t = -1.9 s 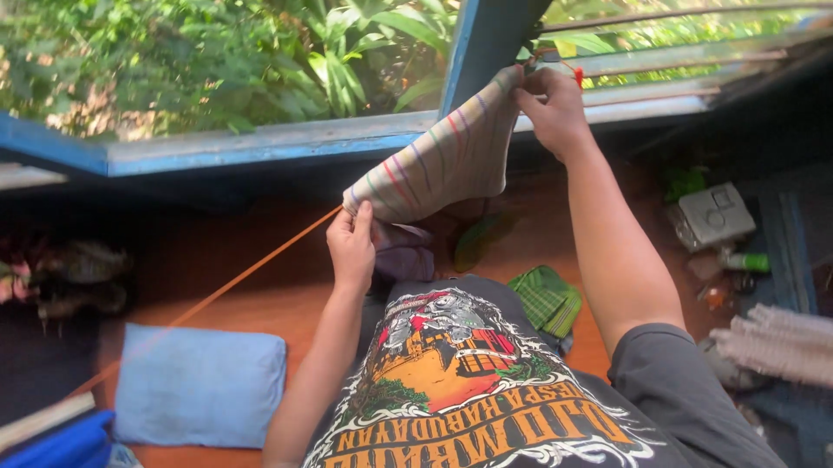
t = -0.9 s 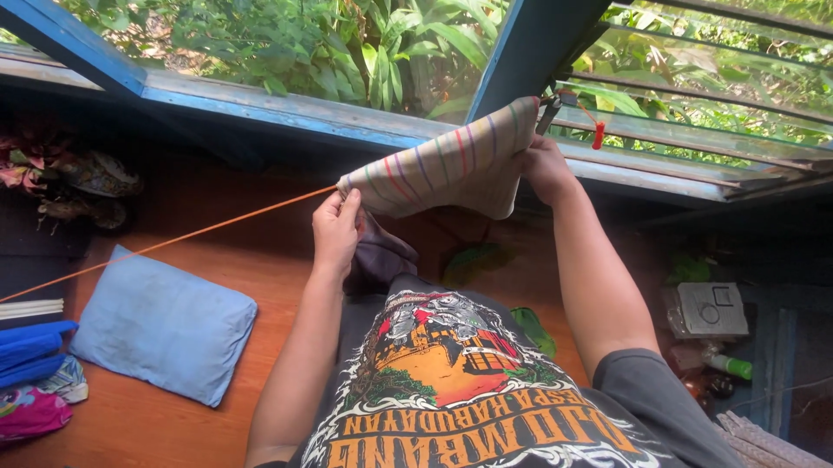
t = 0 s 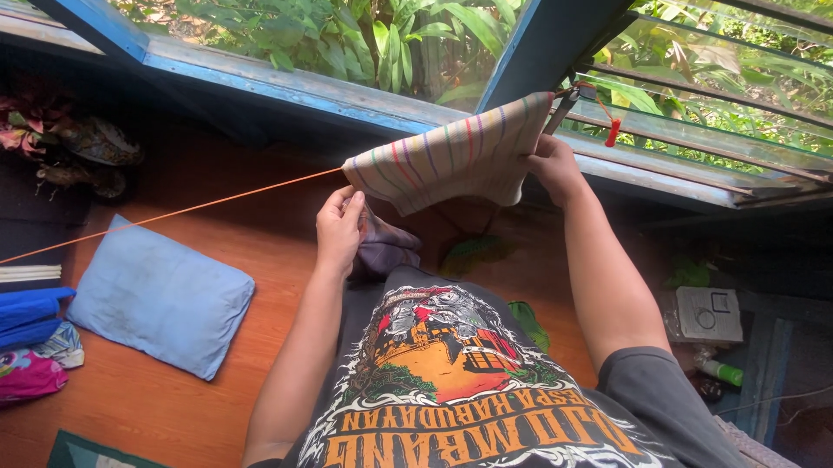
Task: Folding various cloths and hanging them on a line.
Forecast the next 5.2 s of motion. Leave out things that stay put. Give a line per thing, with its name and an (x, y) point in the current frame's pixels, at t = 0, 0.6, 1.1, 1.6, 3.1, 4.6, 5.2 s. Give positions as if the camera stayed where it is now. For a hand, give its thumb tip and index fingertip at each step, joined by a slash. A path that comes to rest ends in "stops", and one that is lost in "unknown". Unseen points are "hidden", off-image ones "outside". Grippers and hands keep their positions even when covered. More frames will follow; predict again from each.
beige striped cloth: (456, 159) (479, 162) (480, 123) (180, 156) stops
purple plaid sarong: (387, 243) (403, 248) (377, 258) (294, 283) (180, 342) (84, 393) (80, 382)
left hand: (360, 193)/(364, 189) (377, 217)/(379, 211) (354, 236)/(359, 228) (278, 257)/(291, 241) (82, 380)/(80, 376) (76, 372)/(85, 367) (47, 348)/(65, 337)
right hand: (520, 161)/(517, 143) (523, 185)/(519, 161) (571, 79)/(570, 72) (338, 237)/(334, 222) (230, 304)/(230, 297) (96, 380)/(101, 376) (65, 357)/(76, 365)

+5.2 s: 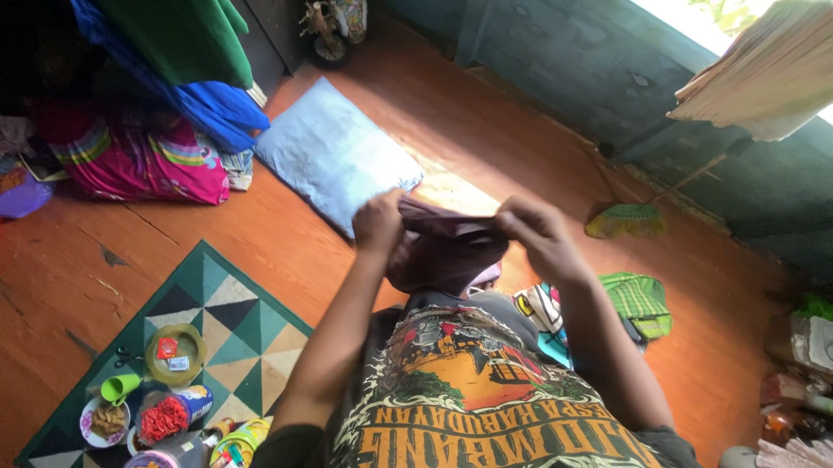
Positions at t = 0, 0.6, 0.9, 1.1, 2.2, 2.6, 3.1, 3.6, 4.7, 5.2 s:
purple plaid sarong: (445, 247) (474, 207) (486, 162) (440, 202) (471, 187) (428, 233) (400, 233) (419, 210) (452, 266) (515, 265)
left hand: (392, 200)/(401, 196) (334, 157)/(333, 149) (343, 111)/(346, 94) (327, 200)/(329, 196) (313, 87)/(296, 87) (299, 187)/(306, 187) (405, 189)/(405, 188) (389, 181)/(410, 168) (372, 175)/(373, 172) (478, 159)/(479, 151)
right hand: (501, 224)/(496, 235) (636, 181)/(635, 185) (659, 163)/(651, 166) (569, 261)/(564, 259) (641, 199)/(646, 199) (519, 323)/(515, 313) (427, 251)/(447, 252) (409, 223)/(409, 218) (434, 355)/(440, 348) (601, 362)/(601, 356)

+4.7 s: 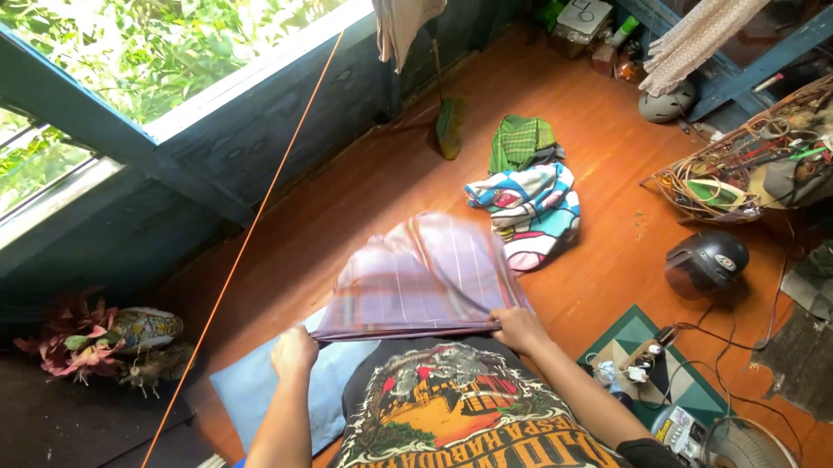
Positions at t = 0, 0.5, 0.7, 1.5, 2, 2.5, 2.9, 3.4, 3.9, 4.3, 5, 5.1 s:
purple plaid sarong: (416, 279) (421, 234) (418, 256) (430, 253) (428, 253) (474, 200) (477, 199) (507, 227) (587, 180) (569, 209) (575, 194) (574, 197)
left hand: (306, 332)/(305, 329) (313, 238)/(305, 236) (317, 323)/(316, 317) (357, 234)/(364, 223) (446, 236)/(453, 228) (386, 199)/(390, 193) (389, 236)/(391, 225) (410, 207)/(411, 197) (462, 137)/(460, 131) (518, 125)/(516, 123) (496, 117)/(497, 113) (518, 119)/(517, 122)
right hand: (496, 324)/(491, 315) (532, 184)/(528, 181) (513, 278)/(516, 276) (512, 258)/(511, 247) (476, 238)/(465, 224) (545, 122)/(539, 118) (547, 208)/(546, 190) (616, 192)/(601, 183) (766, 159)/(776, 139) (661, 279)/(657, 271) (701, 255)/(696, 242) (673, 262)/(668, 258)

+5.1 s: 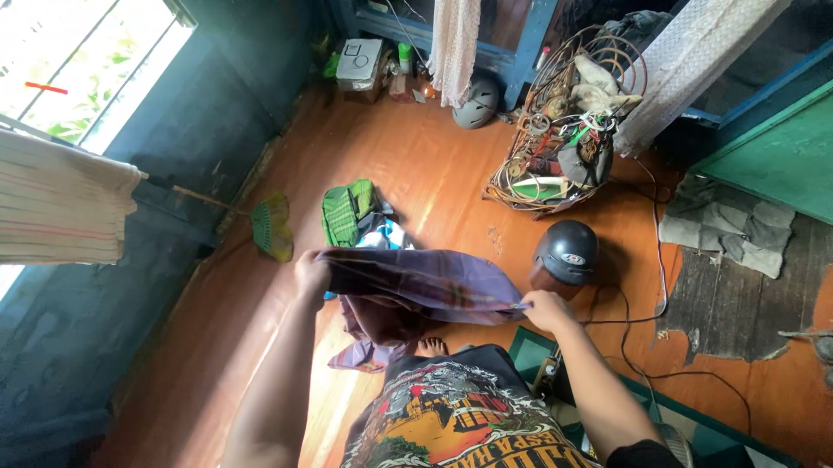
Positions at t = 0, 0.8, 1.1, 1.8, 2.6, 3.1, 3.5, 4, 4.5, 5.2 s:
purple plaid sarong: (416, 291) (427, 311) (406, 319) (360, 323) (368, 388) (357, 457) outside outside (330, 457) outside
left hand: (329, 252)/(331, 252) (378, 308)/(375, 295) (307, 345)/(303, 338) (318, 424)/(314, 416) outside outside outside outside outside outside
right hand: (524, 301)/(521, 296) (435, 281)/(429, 282) (409, 257)/(406, 249) (435, 284)/(423, 285) (411, 275)/(394, 278) (356, 435)/(328, 411) (309, 460)/(302, 461) (241, 390)/(240, 391) (365, 318)/(349, 321) outside

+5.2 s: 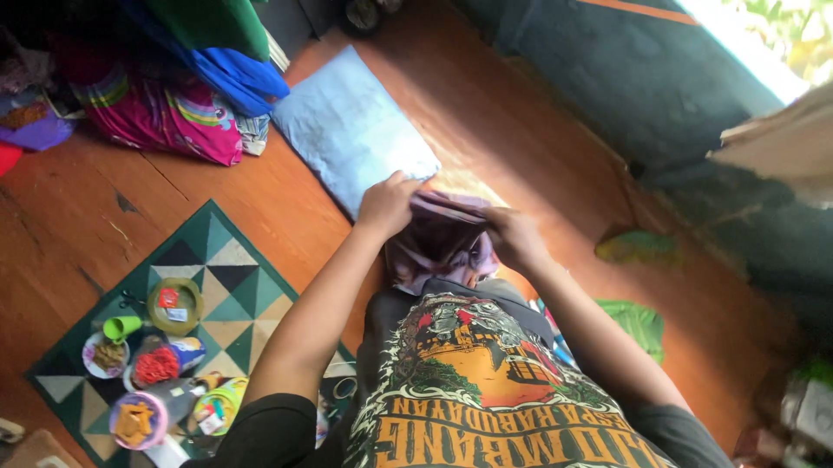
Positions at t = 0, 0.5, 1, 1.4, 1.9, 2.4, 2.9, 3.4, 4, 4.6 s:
purple plaid sarong: (440, 241) (452, 178) (428, 207) (439, 207) (468, 208) (512, 206) (504, 189) (548, 212) (607, 268) (572, 287)
left hand: (404, 199)/(418, 189) (337, 119)/(329, 124) (310, 228)/(302, 223) (301, 161)/(299, 152) (425, 182)/(418, 177) (487, 186)/(498, 185) (478, 109)/(488, 107) (504, 119)/(511, 117) (494, 59)/(503, 58) (500, 73)/(488, 79)
right hand: (485, 225)/(477, 214) (552, 90)/(538, 71) (518, 244)/(525, 231) (564, 195)/(569, 190) (533, 248)/(535, 247) (525, 231)/(517, 215) (551, 240)/(561, 239) (587, 348)/(591, 337) outside outside

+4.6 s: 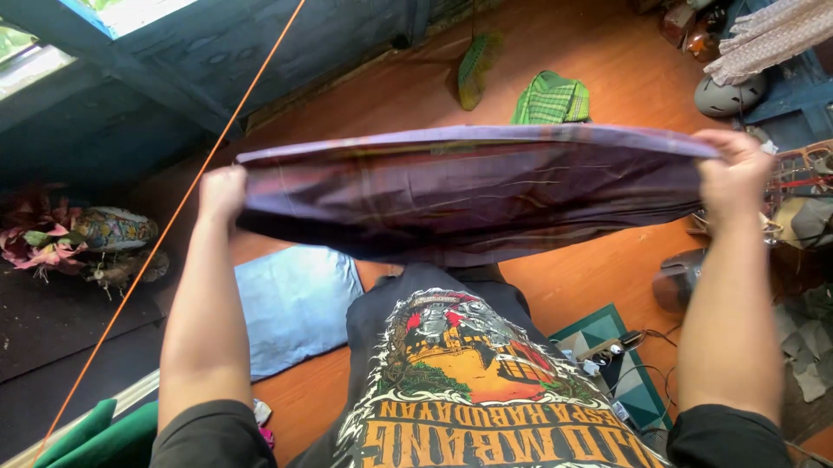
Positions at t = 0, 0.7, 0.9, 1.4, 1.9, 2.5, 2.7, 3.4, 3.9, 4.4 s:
purple plaid sarong: (469, 192) (447, 181) (458, 181) (443, 221) (456, 222) (534, 169) (596, 165) (679, 167) (613, 148) (481, 170)
left hand: (240, 172)/(244, 183) (226, 203)/(242, 200) (227, 198)/(246, 196) (383, 195)/(388, 190) (408, 191)/(414, 179) (446, 132)/(450, 126) (503, 97)/(503, 90) (477, 43)/(486, 47) (477, 78)/(499, 74) (454, 178)/(462, 170)
right hand: (687, 152)/(694, 140) (664, 100)/(647, 103) (684, 96)/(672, 98) (509, 195)/(508, 162) (497, 214)/(495, 219) (677, 172)/(664, 172) (776, 199)/(774, 183) outside outside (494, 182)/(479, 159)

